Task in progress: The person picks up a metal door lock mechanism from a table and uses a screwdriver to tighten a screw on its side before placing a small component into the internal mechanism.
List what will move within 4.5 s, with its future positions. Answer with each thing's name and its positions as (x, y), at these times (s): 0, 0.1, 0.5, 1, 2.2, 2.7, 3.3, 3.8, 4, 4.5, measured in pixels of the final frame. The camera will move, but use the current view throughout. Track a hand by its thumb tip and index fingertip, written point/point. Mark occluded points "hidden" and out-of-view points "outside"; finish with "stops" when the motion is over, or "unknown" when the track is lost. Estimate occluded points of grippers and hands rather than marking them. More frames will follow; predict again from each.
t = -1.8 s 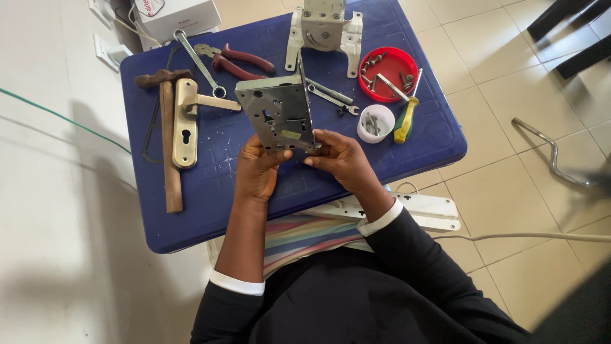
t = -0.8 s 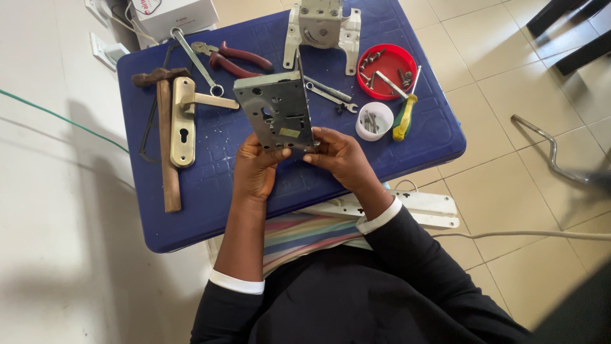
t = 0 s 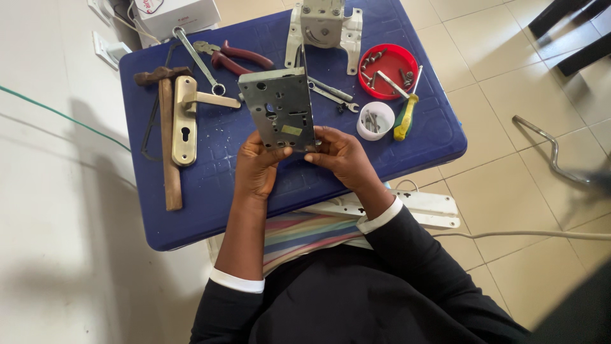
metal mortise lock body: (281, 110) (281, 110) (281, 108) (281, 107) (283, 105) (289, 108) (315, 138) (307, 140) stops
left hand: (289, 151)/(280, 131) (289, 151)/(280, 130) (289, 151)/(282, 130) (289, 151)/(279, 130) (290, 151)/(281, 130) (292, 151)/(281, 139) (289, 160)/(282, 148) (282, 166)/(276, 154) stops
right hand: (309, 157)/(306, 129) (309, 158)/(306, 130) (309, 157)/(305, 128) (308, 157)/(304, 128) (309, 159)/(306, 129) (317, 145)/(312, 120) (349, 132)/(349, 109) (348, 130)/(347, 108) (345, 129)/(345, 109) (343, 126)/(339, 111)

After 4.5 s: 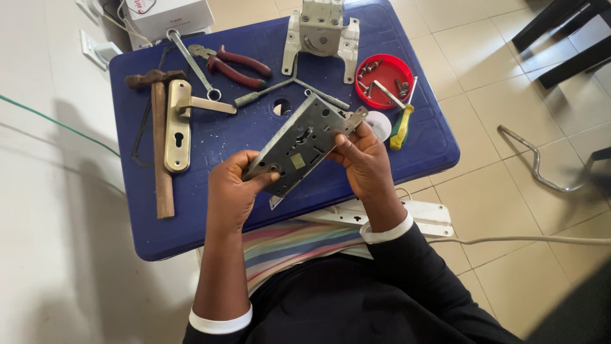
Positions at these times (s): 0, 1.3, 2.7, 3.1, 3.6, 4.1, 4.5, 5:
metal mortise lock body: (301, 148) (281, 145) (278, 143) (280, 140) (282, 138) (283, 139) (287, 144) (291, 146)
left hand: (277, 176)/(272, 163) (260, 160)/(260, 151) (261, 155)/(252, 137) (276, 161)/(250, 129) (285, 176)/(254, 125) (282, 176)/(258, 129) (279, 182)/(267, 129) (284, 184)/(271, 137)
right hand: (341, 135)/(337, 120) (319, 155)/(316, 133) (330, 162)/(326, 142) (392, 126)/(394, 112) (410, 120)/(413, 106) (393, 133)/(408, 104) (407, 132)/(414, 109) (410, 125)/(425, 102)

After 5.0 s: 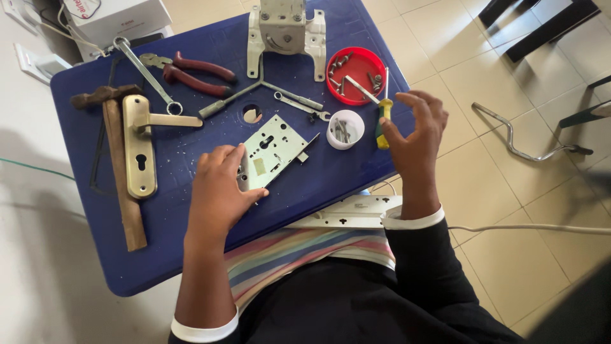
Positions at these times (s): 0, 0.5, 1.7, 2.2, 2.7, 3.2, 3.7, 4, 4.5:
metal mortise lock body: (266, 156) (260, 151) (251, 159) (251, 159) (251, 159) (251, 159) (251, 159) (251, 159) (260, 156)
thin metal nail: hidden hidden hidden hidden hidden hidden (347, 138) (351, 137) (344, 125)
left hand: (263, 196)/(243, 149) (248, 190)/(241, 137) (345, 158)/(336, 115) (341, 150)/(340, 131) (337, 150)/(339, 128) (338, 152)/(339, 131) (345, 155)/(335, 130) (346, 154)/(335, 126) (269, 180)/(235, 128)
right hand: (385, 123)/(398, 99) (372, 128)/(383, 106) (347, 155)/(342, 143) (344, 158)/(340, 145) (350, 162)/(345, 146) (345, 164)/(343, 145) (359, 143)/(352, 136) (368, 138)/(363, 130) (362, 132)/(359, 123)

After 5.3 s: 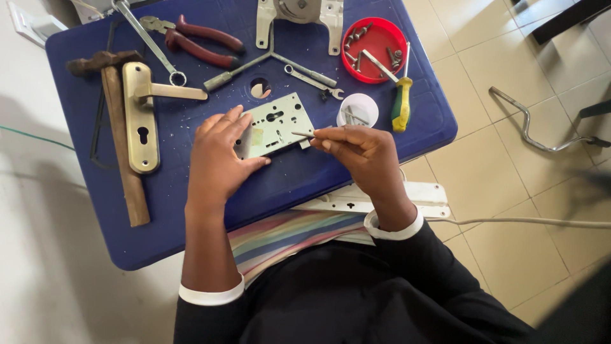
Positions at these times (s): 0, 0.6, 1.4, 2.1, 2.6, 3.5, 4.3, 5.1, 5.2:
thin metal nail: (304, 135) (305, 137) (301, 147) stops
left hand: (265, 165)/(249, 115) (261, 148)/(243, 109) (267, 163)/(249, 115) (272, 163)/(254, 118) stops
right hand: (326, 143)/(318, 133) (323, 150)/(318, 139) (304, 157)/(310, 154) (300, 155)/(304, 149) (304, 153)/(305, 146) (302, 150)/(306, 146) (299, 148)/(303, 145) (302, 148)/(307, 147) (301, 150)/(307, 148)

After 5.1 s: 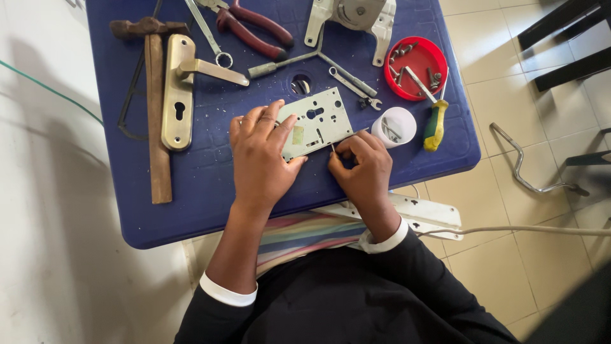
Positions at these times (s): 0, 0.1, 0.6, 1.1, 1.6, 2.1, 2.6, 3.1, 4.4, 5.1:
left hand: (303, 160)/(294, 116) (303, 159)/(294, 116) (303, 157)/(290, 116) (302, 156)/(288, 116) (302, 156)/(288, 116) (302, 158)/(289, 118) (300, 161)/(287, 121) (300, 161)/(290, 120) (299, 154)/(285, 113) (295, 155)/(279, 116)
right hand: (334, 153)/(341, 152) (334, 154)/(341, 154) (332, 152)/(339, 153) (330, 149)/(335, 148) (331, 144)/(337, 145) (330, 146)/(342, 141) (331, 148)/(345, 141) (328, 152)/(345, 143) (333, 158)/(342, 158) (335, 171)/(346, 166)

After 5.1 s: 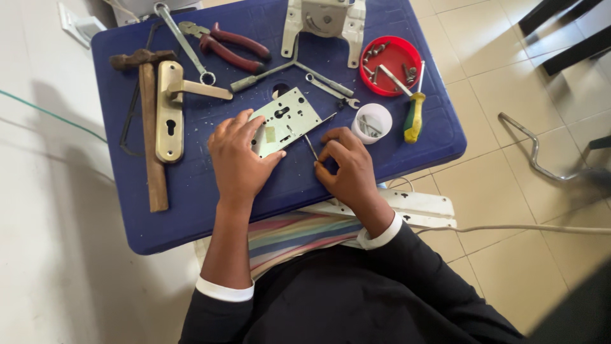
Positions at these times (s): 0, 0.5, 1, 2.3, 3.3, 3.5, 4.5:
metal mortise lock body: (278, 126) (279, 125) (280, 127) (279, 120) (278, 114) stops
thin metal nail: (311, 148) (321, 152) (355, 137) (368, 119) stops
left hand: (282, 155)/(261, 119) (283, 154)/(263, 120) (283, 155)/(263, 121) (278, 148)/(254, 113) (279, 122)/(261, 110) (278, 124)/(262, 112) (254, 175)/(256, 104)
right hand: (319, 165)/(327, 160) (324, 167)/(332, 156) (376, 145)/(377, 139) (316, 159)/(315, 146) (292, 179)/(281, 144) (288, 183)/(277, 137) (281, 193)/(283, 131)

